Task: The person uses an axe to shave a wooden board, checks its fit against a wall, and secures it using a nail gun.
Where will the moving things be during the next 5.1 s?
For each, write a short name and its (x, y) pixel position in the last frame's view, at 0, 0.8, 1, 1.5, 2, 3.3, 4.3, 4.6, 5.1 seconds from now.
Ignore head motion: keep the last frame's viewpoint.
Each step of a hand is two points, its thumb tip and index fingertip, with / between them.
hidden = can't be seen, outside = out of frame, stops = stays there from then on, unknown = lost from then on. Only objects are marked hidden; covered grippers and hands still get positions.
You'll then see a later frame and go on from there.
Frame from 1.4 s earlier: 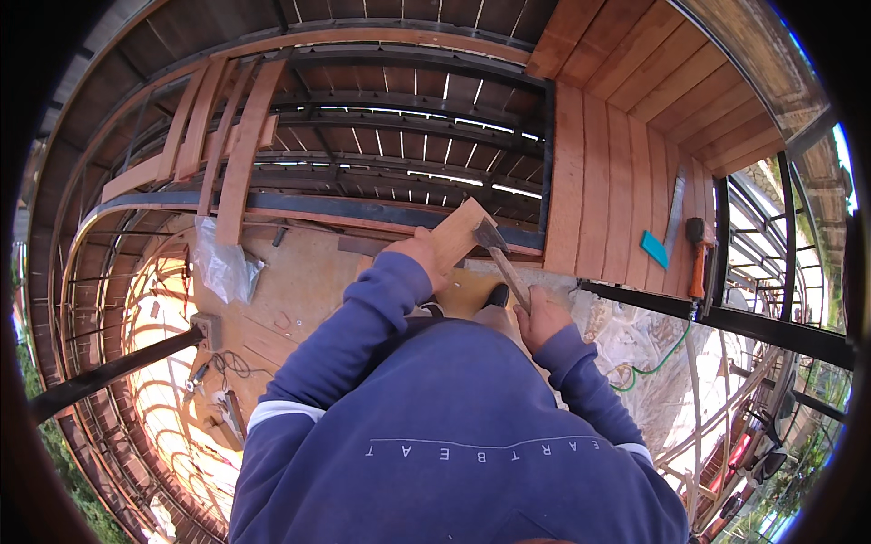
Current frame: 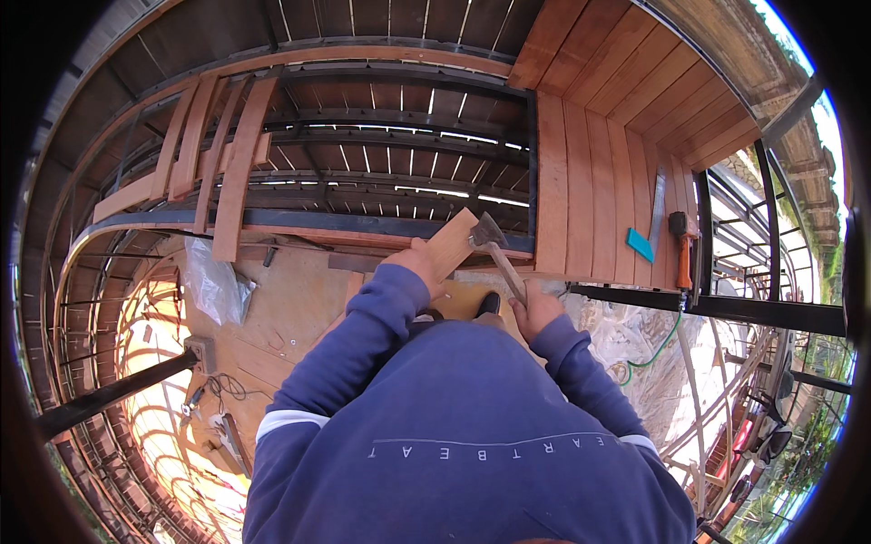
short wooden board with metal washers: (440, 253) (580, 385) (587, 432) (595, 478) (558, 487) (507, 485) stops
axe with wooden handle: (501, 260) (653, 430) (639, 480) (614, 530) (519, 521) (477, 542) (488, 505) stops
left hand: (437, 289)/(414, 258) (559, 413)/(579, 379) (561, 451)/(581, 431) (577, 484)/(593, 477) (551, 483)/(568, 476) (505, 477)/(517, 478) stops
right hand: (514, 299)/(527, 291) (614, 430)/(624, 425) (612, 474)/(620, 474) (614, 513)/(611, 517) (512, 513)/(504, 516) (486, 519)/(480, 524) (478, 499)/(473, 505) stops

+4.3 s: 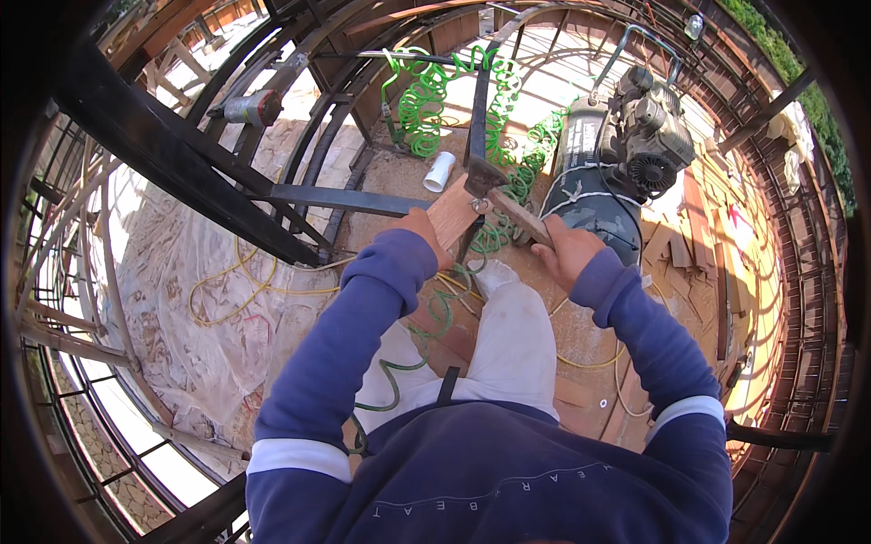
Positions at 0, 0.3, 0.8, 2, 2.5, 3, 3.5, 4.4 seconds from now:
short wooden board with metal washers: (441, 226) (441, 226) (443, 225) (433, 266) (457, 268) (463, 261) (463, 247) (417, 245)
axe with wooden handle: (514, 212) (520, 209) (518, 218) (559, 263) (546, 268) (521, 295) (535, 283) (554, 261)
left hand: (445, 260)/(412, 229) (444, 261)/(411, 229) (442, 259)/(409, 227) (462, 246)/(457, 239) (485, 230)/(476, 235) (484, 198)/(476, 220) (503, 211)/(456, 203) (400, 215)/(400, 214)
right hand: (540, 253)/(554, 236) (541, 248)/(558, 234) (542, 249)/(556, 235) (537, 299)/(544, 287) (519, 309)/(526, 284) (489, 353)/(499, 326) (496, 336)/(511, 322) (531, 297)/(542, 289)

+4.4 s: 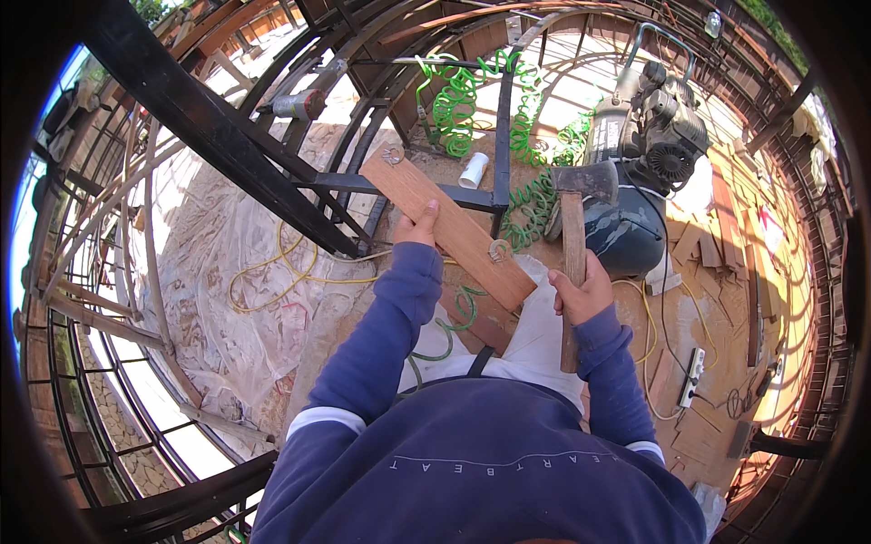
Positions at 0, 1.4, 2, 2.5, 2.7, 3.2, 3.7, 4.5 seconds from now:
short wooden board with metal washers: (448, 227) (449, 204) (448, 205) (498, 209) (483, 148) hidden hidden hidden
axe with wooden handle: (573, 238) (532, 210) (537, 195) (571, 59) outside hidden hidden hidden
left hand: (431, 199)/(432, 200) (429, 201)/(417, 200) (429, 203)/(417, 201) (511, 212)/(500, 190) (527, 180)/(501, 143) unknown
right hand: (551, 272)/(562, 265) (555, 242)/(564, 228) (559, 232)/(570, 217) (540, 140)/(548, 111) outside unknown

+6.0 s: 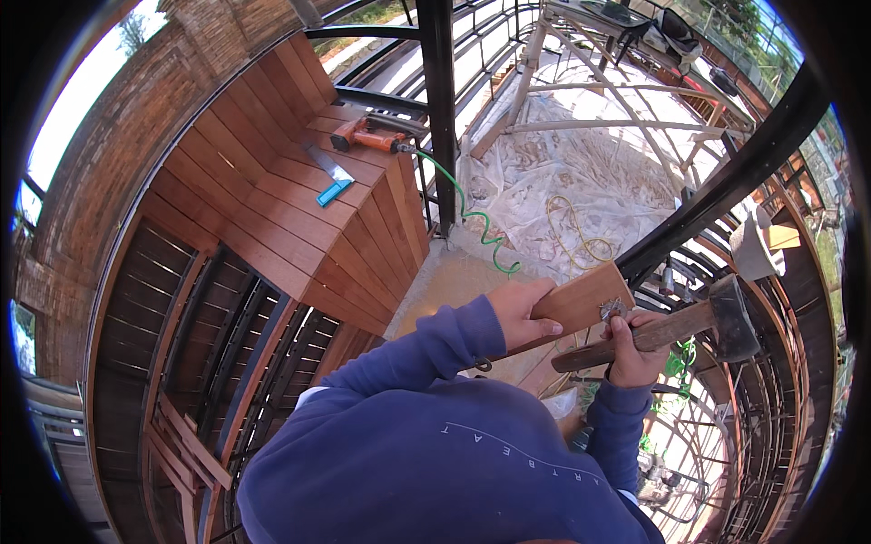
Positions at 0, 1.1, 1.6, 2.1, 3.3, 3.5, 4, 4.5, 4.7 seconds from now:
short wooden board with metal washers: (561, 313) (287, 342) (294, 354) (302, 349) (293, 340) stops
axe with wooden handle: (671, 330) (314, 232) (314, 232) (314, 232) hidden hidden hidden hidden hidden
orange pneumatic nail gun: (367, 137) (367, 137) (373, 118) (300, 241) (268, 296) stops
left hand: (557, 327)/(549, 300) (293, 338)/(284, 354) (292, 342)/(291, 357) (294, 343)/(301, 353) (289, 340)/(293, 345) stops
right hand: (617, 319)/(633, 319) (344, 169)/(339, 150) (386, 132)/(387, 116) (317, 253)/(308, 245) (283, 301)/(290, 298) (282, 300)/(290, 296) (283, 299)/(287, 295) (281, 299)/(284, 294) (279, 299)/(280, 293)

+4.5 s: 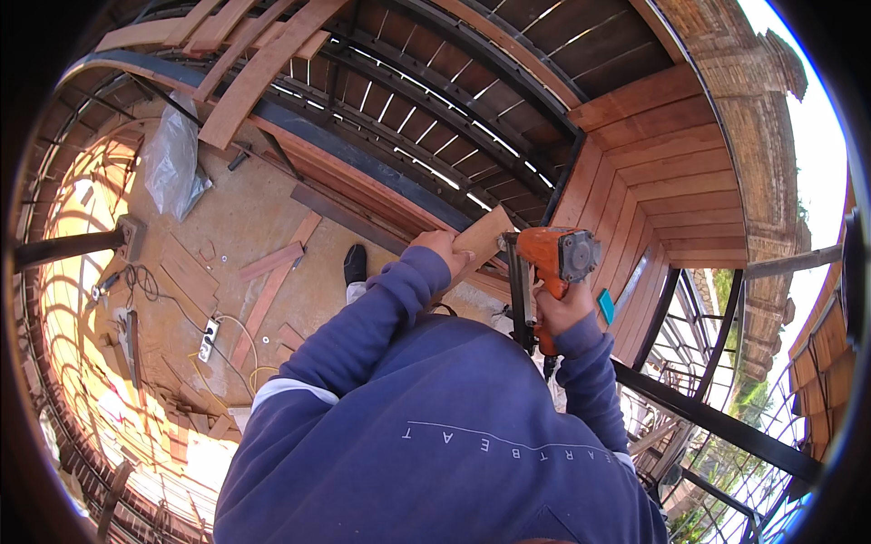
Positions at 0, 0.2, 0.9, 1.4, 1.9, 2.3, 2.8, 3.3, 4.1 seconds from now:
right hand: (538, 290)/(539, 284) (540, 292)/(542, 284) (538, 288)/(538, 287) (539, 288)/(540, 282) (540, 289)/(545, 277) (542, 280)/(546, 278) (538, 287)/(542, 283) (536, 286)/(539, 288) (532, 298)/(534, 307)

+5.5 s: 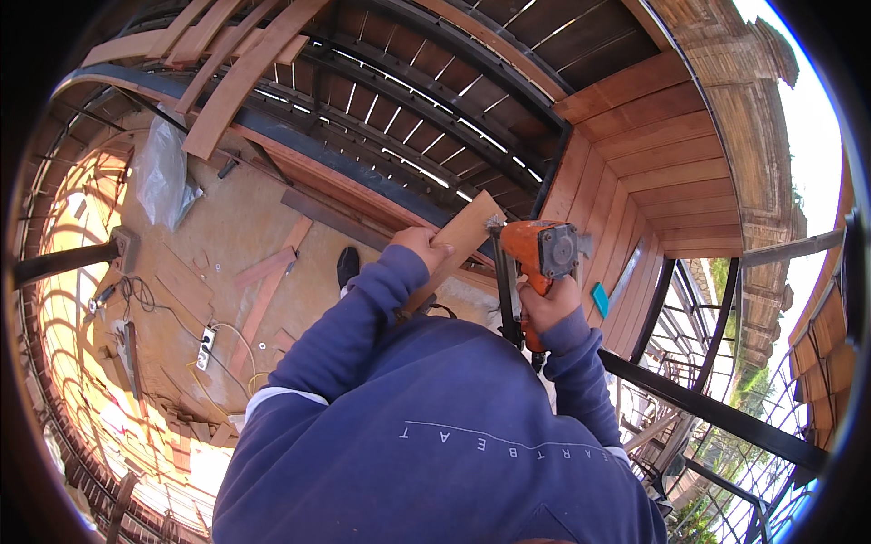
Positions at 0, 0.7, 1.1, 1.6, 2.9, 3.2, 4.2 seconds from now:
short wooden board with metal washers: (453, 245) (454, 247) (455, 247) (445, 253) (431, 286) (513, 272) (569, 343)
axe with wooden handle: hidden hidden hidden hidden (573, 294) (573, 294) (562, 334)
orange pneumatic nail gun: (535, 268) (533, 262) (538, 264) (537, 286) (649, 314) (640, 311) (666, 371)
left hand: (449, 248)/(438, 240) (450, 248)/(438, 241) (451, 248)/(439, 242) (442, 255)/(423, 251) (452, 261)/(456, 268) (512, 305)/(502, 252) (566, 373)/(566, 336)
right hand: (524, 286)/(525, 278) (528, 282)/(529, 272) (530, 285)/(532, 273) (523, 302)/(526, 288) (625, 322)/(646, 315) (612, 315)/(632, 307) (523, 358)/(540, 357)

